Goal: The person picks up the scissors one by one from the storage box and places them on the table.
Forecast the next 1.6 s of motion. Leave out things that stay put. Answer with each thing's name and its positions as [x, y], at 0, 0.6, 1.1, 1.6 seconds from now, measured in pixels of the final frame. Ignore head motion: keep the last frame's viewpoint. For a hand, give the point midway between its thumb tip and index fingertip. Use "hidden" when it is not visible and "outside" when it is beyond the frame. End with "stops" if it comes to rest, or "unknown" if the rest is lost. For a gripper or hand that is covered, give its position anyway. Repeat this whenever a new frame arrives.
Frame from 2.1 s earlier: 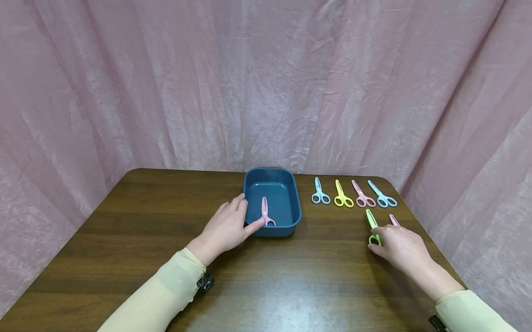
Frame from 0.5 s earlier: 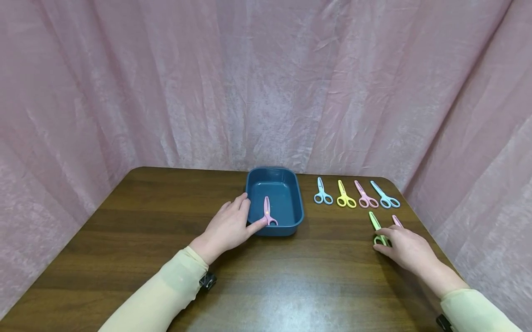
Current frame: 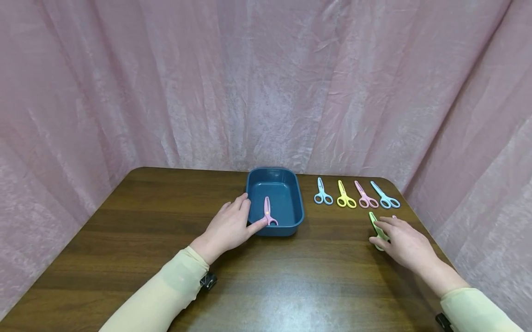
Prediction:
right hand: [368, 230] [357, 222] [344, 217] [325, 210]

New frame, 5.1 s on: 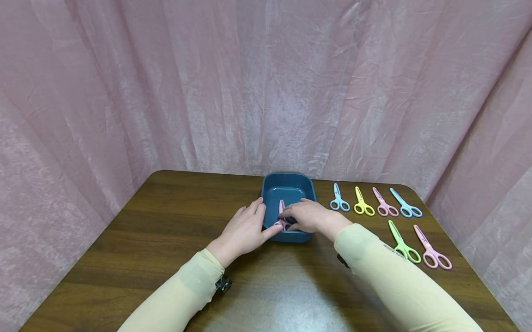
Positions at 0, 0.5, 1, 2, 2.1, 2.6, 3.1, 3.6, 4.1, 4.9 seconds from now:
pink scissors: [283, 218] [283, 212] [284, 211] [284, 211] [284, 211] [286, 209] [292, 201] [300, 196] [316, 200] [354, 217]
right hand: [282, 224] [284, 216] [282, 222] [282, 221] [282, 221] [283, 219] [289, 212] [295, 210] [312, 214] [347, 232]

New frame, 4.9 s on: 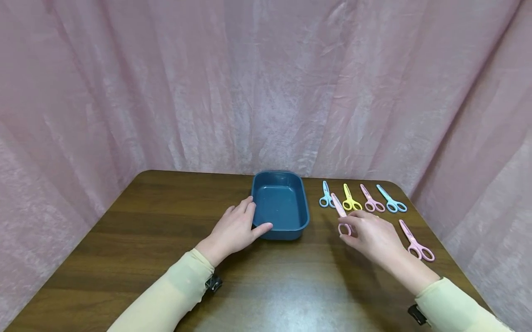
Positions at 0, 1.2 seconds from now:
pink scissors: [343, 214] [361, 234]
right hand: [336, 229] [353, 246]

